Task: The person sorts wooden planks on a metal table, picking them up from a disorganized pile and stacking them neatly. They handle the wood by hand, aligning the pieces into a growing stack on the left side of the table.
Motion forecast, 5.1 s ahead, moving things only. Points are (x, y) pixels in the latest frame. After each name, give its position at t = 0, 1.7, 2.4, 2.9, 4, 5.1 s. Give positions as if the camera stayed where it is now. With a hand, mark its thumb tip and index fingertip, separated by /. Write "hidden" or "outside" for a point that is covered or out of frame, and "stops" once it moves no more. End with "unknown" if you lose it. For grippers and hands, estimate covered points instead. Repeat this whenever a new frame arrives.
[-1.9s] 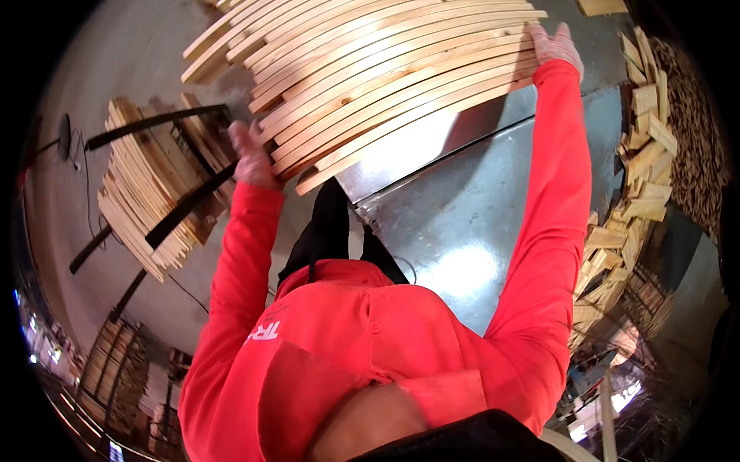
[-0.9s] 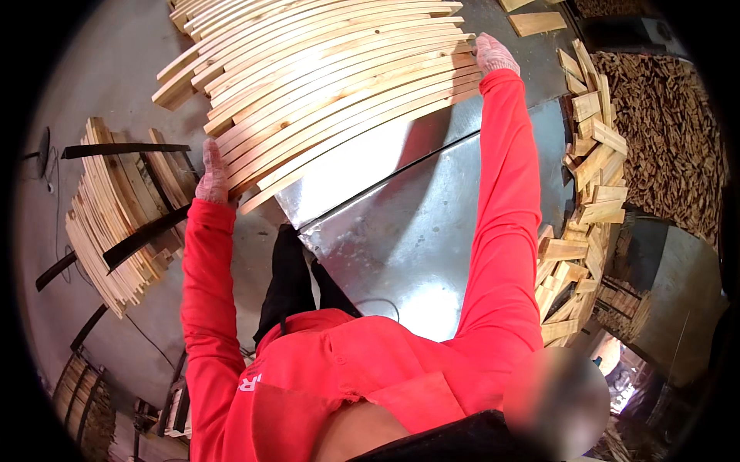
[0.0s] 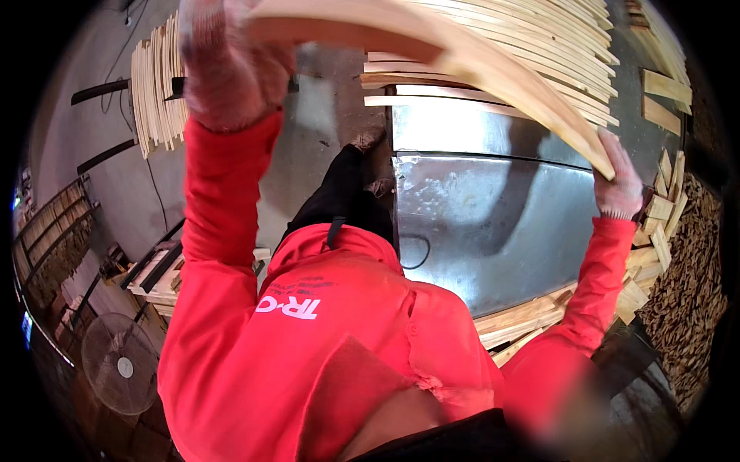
curved wooden planks: (462, 55) (502, 208) (127, 107) hidden hidden hidden
brown wooden plank: hidden hidden hidden hidden (521, 304) (483, 269)
bundle of pale planks: hidden hidden hidden hidden (503, 324) (480, 322)
left hand: (213, 50)/outside (415, 227)/(417, 203) (134, 145)/(130, 148) (162, 122)/(161, 118) (485, 307)/(506, 286) (429, 287)/(433, 276)
right hand: (595, 159)/(601, 129) (449, 220)/(442, 216) (344, 165)/(361, 146) (289, 194)/(313, 184) (467, 340)/(472, 324) (439, 340)/(454, 327)

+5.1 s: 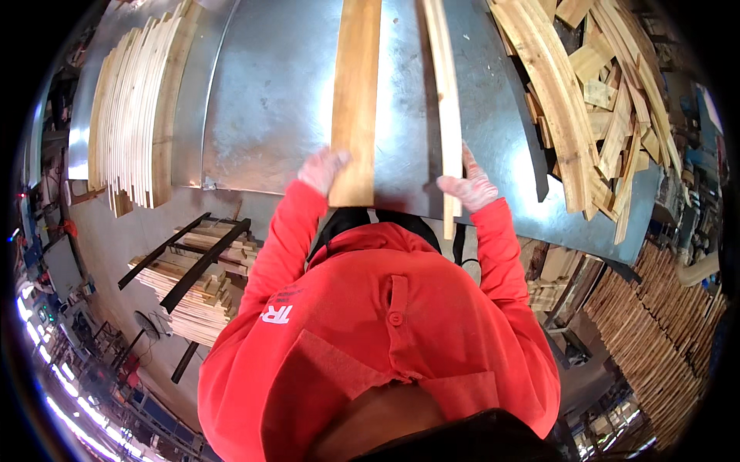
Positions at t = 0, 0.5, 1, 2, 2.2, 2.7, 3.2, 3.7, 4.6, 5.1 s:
brown wooden plank: (356, 98) (242, 5) hidden hidden hidden hidden hidden hidden hidden hidden
bundle of pale planks: (445, 110) (435, 72) (404, 115) (386, 60) (470, 65) (453, 93) (417, 92) (419, 107) (300, 102) (313, 121)
bunch of curved planks: (555, 98) (555, 98) (555, 98) (519, 59) (500, 76) (477, 93) (446, 96) (441, 102) hidden hidden
left hand: (355, 172)/(355, 161) (259, 71)/(258, 79) (306, 24)/(327, 44) (412, 61)/(395, 59) (490, 76)/(459, 69) (489, 116)/(440, 82) (423, 60)/(405, 56) (423, 93)/(405, 81) (323, 135)/(268, 127) (293, 128)/(289, 118)
right hand: (443, 180)/(453, 149) (433, 176)/(470, 140) (421, 200)/(430, 154) (542, 99)/(574, 79) (513, 96)/(526, 87) (490, 119)/(488, 110) (446, 122)/(457, 95) (439, 148)/(457, 106) (337, 170)/(350, 131) (341, 149)/(338, 118)

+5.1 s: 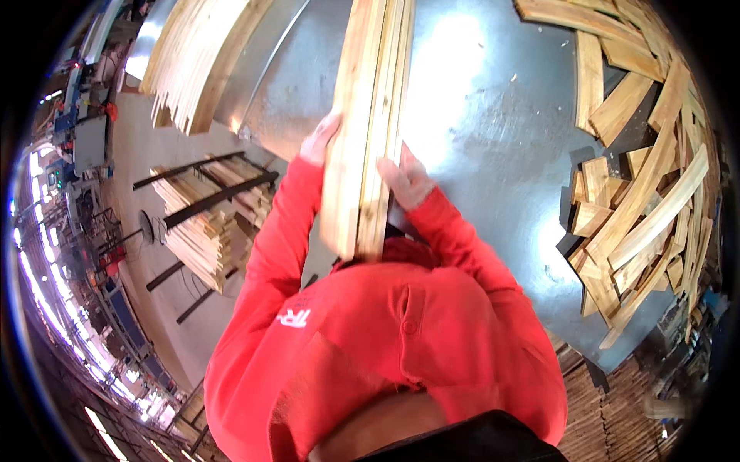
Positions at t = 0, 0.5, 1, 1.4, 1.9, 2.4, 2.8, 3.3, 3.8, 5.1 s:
bundle of pale planks: (370, 115) (366, 62) (274, 41) (239, 52) (229, 75) (229, 75) (229, 75) hidden hidden hidden
curved wooden plank: hidden hidden hidden (236, 48) (230, 73) (188, 159) (181, 268) (195, 197) hidden hidden
brown wooden plank: hidden hidden hidden hidden hidden hidden hidden hidden (635, 186) (571, 166)
bundle of curved planks: (665, 210) (665, 210) hidden hidden hidden hidden hidden hidden (644, 205) (581, 165)
left hand: (346, 118)/(348, 105) (368, 116)/(319, 82) (244, 93)/(218, 74) (214, 113)/(174, 112) (179, 159)/(196, 133) (242, 221)/(229, 202) (199, 270)/(197, 268) (234, 233)/(234, 228) (443, 157)/(443, 145) (576, 134)/(566, 123)
right hand: (381, 159)/(392, 126) (421, 160)/(421, 144) (380, 71)/(385, 58) outside outside (125, 95)/(125, 65) (290, 29)/(308, 21) (326, 118)/(334, 90) (624, 227)/(644, 242) (560, 241)/(590, 224)

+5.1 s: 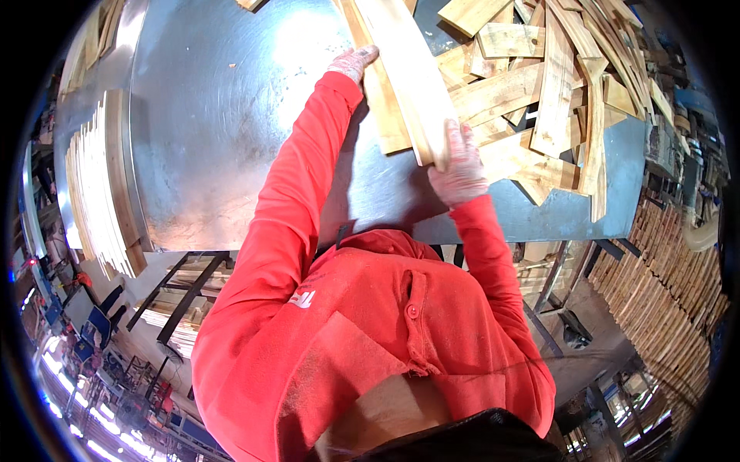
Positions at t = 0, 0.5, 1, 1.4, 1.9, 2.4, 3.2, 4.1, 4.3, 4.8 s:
brown wooden plank: (379, 87) (341, 105) (281, 183) (276, 191) (120, 81) hidden hidden hidden hidden hidden
bundle of curved planks: (410, 72) (385, 59) (382, 109) (384, 110) (340, 99) (259, 89) (304, 0) (247, 106) (211, 125) (217, 134)
left hand: (375, 50)/(369, 48) (331, 96)/(330, 91) (299, 181)/(323, 169) (307, 234)/(311, 225) (147, 117)/(146, 122) (235, 90)/(256, 81) (285, 16)/(278, 15) (267, 148)/(229, 146) (232, 190)/(185, 172) (237, 190)/(189, 180)
right hand: (433, 163)/(453, 122) (375, 134)/(404, 79) (402, 154)/(380, 110) (402, 149)/(392, 127) (379, 183)/(371, 138) (276, 126)/(295, 106) (299, 88)/(309, 52) outside outside (350, 46)/(360, 23)

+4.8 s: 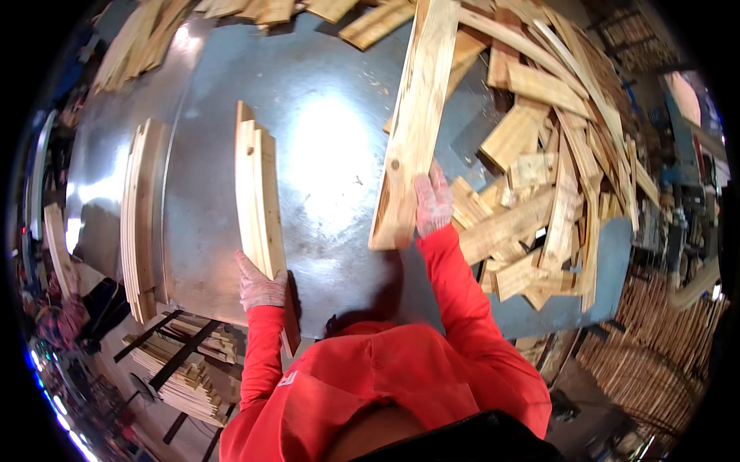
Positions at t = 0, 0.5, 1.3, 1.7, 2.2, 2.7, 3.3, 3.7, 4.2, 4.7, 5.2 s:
bundle of curved planks: (264, 214) (262, 181) (211, 352) stops
golden wooden plank: hidden (421, 92) (297, 230) (297, 230) (297, 230) (297, 230) (297, 230) (271, 217) (267, 173) (235, 276) (221, 285)
yellowish knotted planks: hidden hidden (367, 104) (369, 243) (365, 268) (354, 240) (185, 358) (207, 313) (189, 323) (199, 298) (207, 289)
light wooden plank: hidden hidden (419, 106) (412, 203) (387, 195) (378, 199) (355, 207) stops
left hand: (282, 277)/(234, 255) (287, 246)/(240, 225) (349, 130)/(367, 131) (361, 312)/(377, 281) (370, 301)/(364, 267) (368, 309)/(370, 288) (238, 389)/(221, 361) (251, 380)/(243, 353) (211, 376)/(225, 351) (215, 346)/(227, 322) (250, 331)/(239, 322)
right hand: (421, 176)/(427, 151) (430, 42)/(475, 47) (398, 148)/(435, 118) (417, 199)/(405, 176) (377, 187)/(372, 173) (360, 300)/(378, 257) (301, 284)/(319, 247) (271, 246)/(279, 212) (289, 246)/(310, 193) (212, 218)/(192, 240) (231, 237)/(221, 215)

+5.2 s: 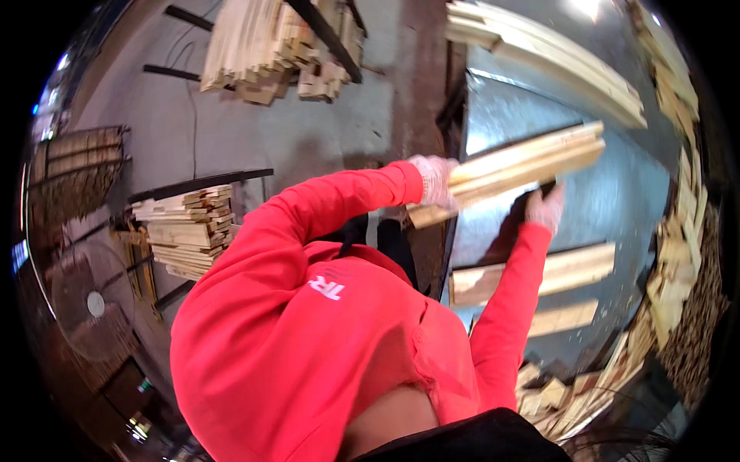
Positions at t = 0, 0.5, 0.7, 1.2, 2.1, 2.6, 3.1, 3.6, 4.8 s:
bundle of curved planks: (549, 271) (549, 271) (549, 271) (528, 259) (549, 285) (557, 291) (575, 313) hidden (565, 324)
yellowish knotted planks: (511, 159) (268, 14) (235, 14) hidden hidden hidden hidden hidden hidden
light wooden plank: (561, 319) (561, 319) (561, 319) (555, 311) (544, 294) hidden hidden hidden hidden
bunch of long planks: hidden hidden hidden hidden hidden hidden (555, 435) (538, 438) (531, 369)
left hand: (454, 208)/(450, 180) (256, 65)/(251, 48) (243, 39)/(225, 42) (296, 27)/(296, 29) (509, 242)/(511, 231) (509, 259)/(541, 227) (536, 285)/(571, 283) (545, 458)/(558, 461) (515, 377)/(518, 355)
right hand: (540, 186)/(559, 175) (568, 229)/(587, 225) (542, 244)/(562, 242) (464, 305)/(478, 322) (484, 282)/(506, 271) (490, 301)/(500, 295) (520, 428)/(520, 431) (518, 432)/(512, 426) (484, 366)/(487, 357)

